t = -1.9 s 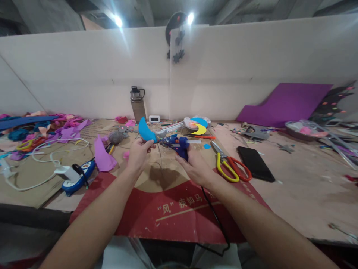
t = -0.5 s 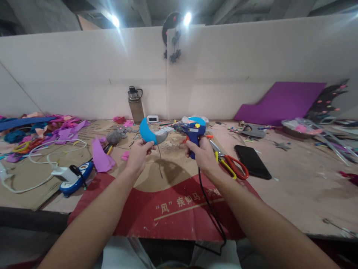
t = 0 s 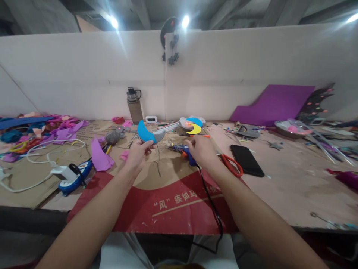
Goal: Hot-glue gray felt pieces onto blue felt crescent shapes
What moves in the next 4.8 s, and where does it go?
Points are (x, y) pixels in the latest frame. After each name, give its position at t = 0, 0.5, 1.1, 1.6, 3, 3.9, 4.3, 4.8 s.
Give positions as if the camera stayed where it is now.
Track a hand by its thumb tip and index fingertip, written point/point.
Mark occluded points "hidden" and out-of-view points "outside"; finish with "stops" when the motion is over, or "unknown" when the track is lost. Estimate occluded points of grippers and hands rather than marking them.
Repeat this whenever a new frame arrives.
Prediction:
blue and gray felt crescent: (145, 134) (149, 136) (159, 141) (162, 142) (165, 150) (164, 149) (162, 149) (161, 151)
left hand: (155, 141)/(152, 142) (157, 143)/(155, 145) (165, 149)/(163, 150) (167, 152)/(164, 152) (169, 154)/(170, 153) (171, 156)/(168, 157) (169, 153)/(166, 152) (167, 156)/(168, 154)
right hand: (183, 143)/(189, 146) (165, 151)/(165, 151) (169, 145)/(168, 149) (171, 144)/(172, 146) (170, 151)/(174, 154) (170, 152)/(173, 154) (168, 153)/(175, 149) (171, 150)/(174, 153)

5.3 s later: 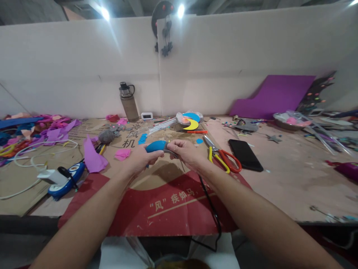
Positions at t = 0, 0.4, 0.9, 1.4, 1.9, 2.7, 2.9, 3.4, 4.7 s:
blue and gray felt crescent: (157, 146) (152, 139) (146, 136) (142, 135) (142, 136) (140, 137) (140, 137) (141, 138) (144, 139)
blue hot glue gun: hidden (181, 148) (181, 148) (181, 142) (175, 129) (160, 143) (160, 143) (162, 142) (166, 139)
left hand: (164, 152)/(157, 157) (156, 145)/(152, 148) (149, 141)/(145, 143) (147, 141)/(145, 143) (147, 142)/(144, 144) (145, 143)/(144, 142) (146, 142)/(144, 142) (147, 143)/(145, 144) (148, 144)/(148, 146)
right hand: (166, 144)/(169, 150) (167, 150)/(166, 156) (183, 133)/(185, 141) (183, 147)/(184, 149) (177, 139)/(179, 133) (168, 152)/(166, 141) (168, 152)/(167, 143) (169, 151)/(167, 140) (171, 148)/(170, 135)

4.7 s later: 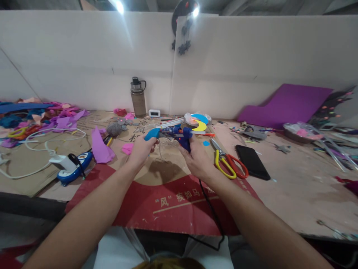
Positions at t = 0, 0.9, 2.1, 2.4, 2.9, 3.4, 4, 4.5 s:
right hand: (180, 146)/(180, 133) (180, 147)/(179, 135) (181, 146)/(180, 133) (181, 144)/(181, 131) (180, 147)/(179, 134) (177, 149)/(175, 140) (181, 146)/(180, 132) unknown

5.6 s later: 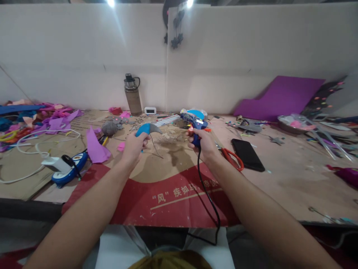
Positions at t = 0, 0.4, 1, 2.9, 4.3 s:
blue and gray felt crescent: (145, 129) (148, 128) (152, 131) (165, 139) (165, 140)
blue hot glue gun: (196, 126) (194, 133) (192, 143) hidden hidden
left hand: (149, 135)/(148, 138) (152, 135)/(151, 138) (156, 136)/(154, 139) (169, 145)/(163, 145) (168, 148)/(164, 146)

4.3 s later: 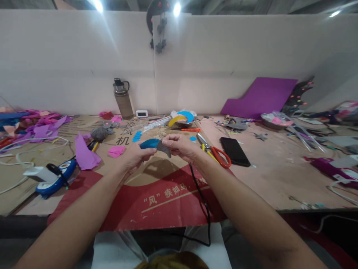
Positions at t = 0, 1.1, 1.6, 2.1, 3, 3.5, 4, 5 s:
blue and gray felt crescent: (154, 143) (154, 145) (154, 147) (153, 149) (160, 131) (161, 128) (146, 122) (147, 124)
yellow felt crescent: (177, 119) (177, 119) (177, 119) (177, 119) (177, 119) (177, 119) (177, 119) (185, 108)
left hand: (158, 150)/(154, 149) (159, 150)/(156, 148) (160, 153)/(155, 153) (159, 154)/(157, 151) (156, 141)/(159, 148) (158, 144)/(157, 148) (146, 136)/(140, 137) (145, 135)/(140, 139)
right hand: (162, 141)/(164, 144) (161, 142)/(165, 146) (162, 141)/(165, 145) (161, 144)/(167, 148) (160, 142)/(168, 146) (159, 144)/(164, 147) (167, 137)/(168, 142) (190, 111)/(191, 110)

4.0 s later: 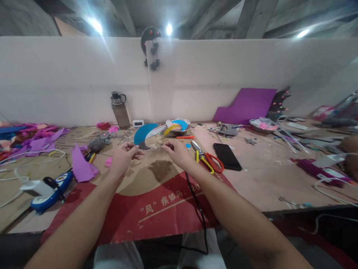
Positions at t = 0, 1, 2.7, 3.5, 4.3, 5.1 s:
blue hot glue gun: hidden (174, 147) (168, 144) (165, 148) (167, 147) (169, 145)
yellow felt crescent: (172, 127) (180, 118) (176, 125) stops
right hand: (162, 146)/(164, 150) (184, 120)/(186, 119) (162, 156)/(162, 144) (161, 158)/(160, 148) (163, 157)/(163, 148) (164, 155)/(164, 145)

